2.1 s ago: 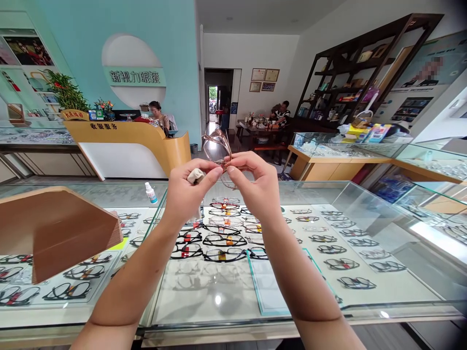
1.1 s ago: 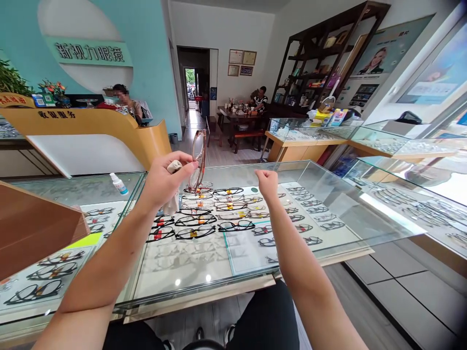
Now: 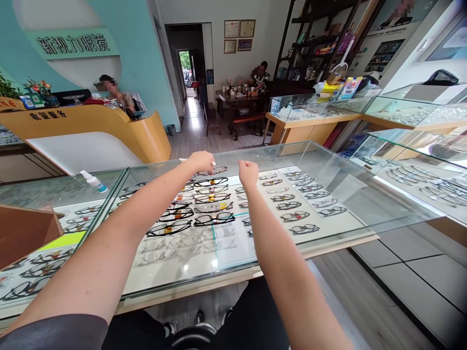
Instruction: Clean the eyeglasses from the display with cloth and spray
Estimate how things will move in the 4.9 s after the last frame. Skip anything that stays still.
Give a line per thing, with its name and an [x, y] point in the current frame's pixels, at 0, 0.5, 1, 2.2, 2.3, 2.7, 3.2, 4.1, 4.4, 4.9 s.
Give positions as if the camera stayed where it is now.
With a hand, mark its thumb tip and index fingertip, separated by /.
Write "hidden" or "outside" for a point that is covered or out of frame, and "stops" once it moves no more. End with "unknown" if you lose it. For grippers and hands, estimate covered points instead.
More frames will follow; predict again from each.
black eyeglasses with yellow tag: [169, 228] [169, 228] [169, 228] [150, 182] [144, 176] [144, 183] [147, 186] stops
beige cleaning cloth: [182, 160] [173, 163] [161, 165] [131, 213] [132, 208] [131, 214] [134, 214] stops
left hand: [211, 173]/[211, 171] [213, 177]/[212, 173] [199, 175]/[197, 175] [144, 183]/[146, 185] [139, 179]/[143, 181] [138, 184]/[142, 187] [142, 187]/[144, 190] [144, 188]/[146, 192] stops
right hand: [241, 165]/[246, 170] [240, 166]/[245, 170] [242, 167]/[246, 171] [171, 166]/[190, 180] [159, 168]/[178, 181] [162, 189]/[170, 187] [148, 187]/[166, 184] [149, 184]/[161, 180] [147, 190]/[157, 184] [145, 192]/[156, 186]

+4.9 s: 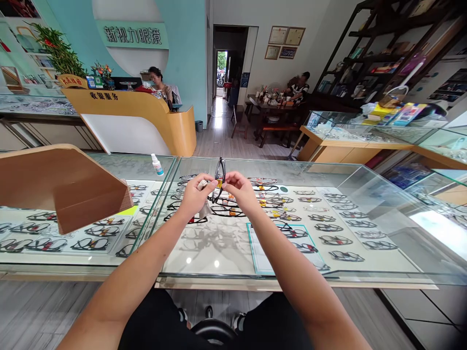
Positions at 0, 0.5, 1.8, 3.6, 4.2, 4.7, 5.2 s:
black eyeglasses with yellow tag: [220, 181] [220, 180] [207, 173] [230, 173] stops
beige cleaning cloth: [204, 203] [204, 203] [200, 200] [192, 192] stops
small white spray bottle: [157, 165] [157, 165] [157, 165] hidden [157, 166] [155, 165] [168, 170]
left hand: [221, 182]/[215, 184] [218, 181]/[214, 184] [207, 172]/[204, 176] unknown
right hand: [219, 185]/[224, 180] [231, 176]/[232, 173] [231, 186]/[229, 174] [221, 181]/[218, 179] stops

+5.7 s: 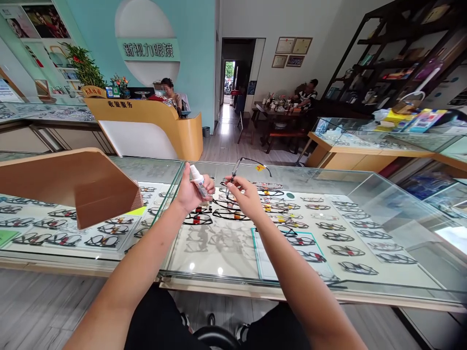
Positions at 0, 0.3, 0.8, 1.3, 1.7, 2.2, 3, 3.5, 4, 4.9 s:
black eyeglasses with yellow tag: [235, 177] [230, 180] [222, 184] [226, 182] [232, 179] [234, 177] [236, 174] [236, 175] [236, 176] [233, 178]
beige cleaning cloth: [199, 194] [199, 194] [199, 194] [199, 194] [199, 194] [199, 194] [199, 194] [200, 189] [207, 189] [213, 194]
small white spray bottle: [199, 182] [199, 183] [206, 188] [207, 186] [201, 186] [182, 182] [161, 178] stops
left hand: [190, 158]/[202, 187] [192, 160]/[205, 184] [213, 176]/[211, 190] [210, 173]/[211, 188] [221, 183]/[218, 194] unknown
right hand: [227, 183]/[224, 184] [224, 187]/[219, 184] [217, 196]/[212, 195] [222, 191]/[215, 189] [229, 184]/[221, 183] [233, 181]/[224, 178] [234, 178]/[225, 177] [235, 179]/[227, 177] [235, 179]/[227, 177] [234, 181]/[226, 181]

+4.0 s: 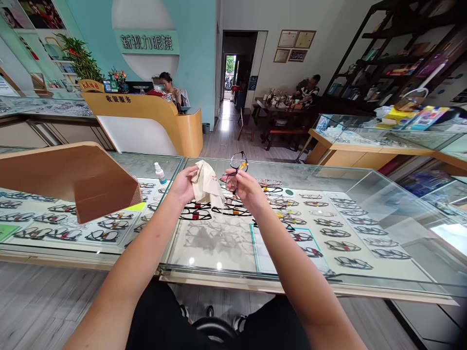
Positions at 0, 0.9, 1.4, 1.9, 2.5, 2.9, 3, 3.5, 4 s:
beige cleaning cloth: [207, 185] [212, 189] [211, 196] [215, 202] [216, 186] [220, 188] [220, 192] [223, 194] [227, 194]
left hand: [201, 166]/[204, 167] [206, 168]/[212, 169] [208, 178]/[210, 183] [220, 192]/[217, 197] [218, 180]/[209, 181] [228, 184]/[216, 186] [228, 184]/[218, 188] [231, 186]/[225, 184] [232, 186]/[232, 191]
right hand: [234, 175]/[227, 172] [233, 176]/[225, 177] [232, 179]/[223, 181] [231, 180]/[222, 182] [237, 172]/[231, 172] [230, 175]/[226, 177] [229, 176]/[223, 177] stops

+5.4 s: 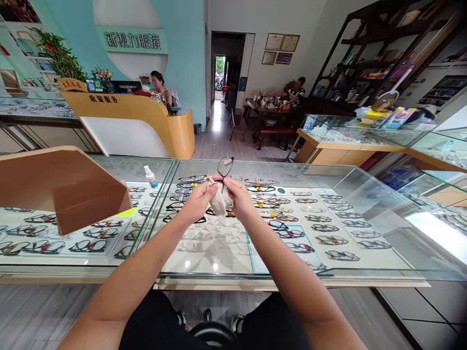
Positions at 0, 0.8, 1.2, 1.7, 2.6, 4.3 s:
black eyeglasses with yellow tag: [223, 176] [223, 176] [221, 177] [229, 172] [215, 179] [211, 179]
beige cleaning cloth: [220, 197] [217, 197] [212, 198] [219, 191] [208, 183] hidden
left hand: [221, 184]/[224, 184] [220, 183]/[223, 185] [220, 183]/[220, 183] [217, 179]/[225, 180] [208, 174]/[213, 176] unknown
right hand: [221, 178]/[213, 181] [222, 178]/[213, 179] [218, 181]/[207, 179] [227, 174]/[218, 173] [213, 188]/[208, 193] [211, 191]/[207, 201]

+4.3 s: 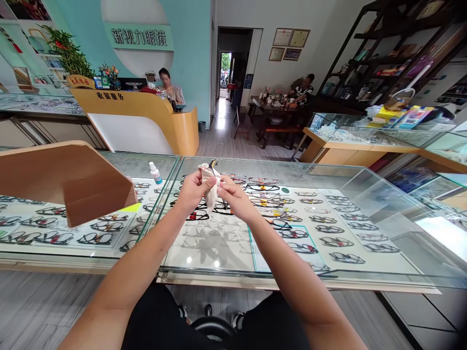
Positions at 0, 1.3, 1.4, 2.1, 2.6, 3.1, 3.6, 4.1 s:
black eyeglasses with yellow tag: [215, 176] [215, 178] [215, 178] [214, 178] [216, 179] [217, 178] [232, 175] [231, 179]
beige cleaning cloth: hidden [210, 187] [210, 188] [208, 187] [210, 183] [209, 182] [206, 183] [200, 185]
right hand: [215, 188]/[211, 198] [217, 186]/[214, 200] [216, 187]/[213, 201] [215, 187]/[212, 200] [218, 184]/[216, 198] [220, 182]/[220, 195] [234, 171]/[228, 184] [231, 174]/[227, 189]

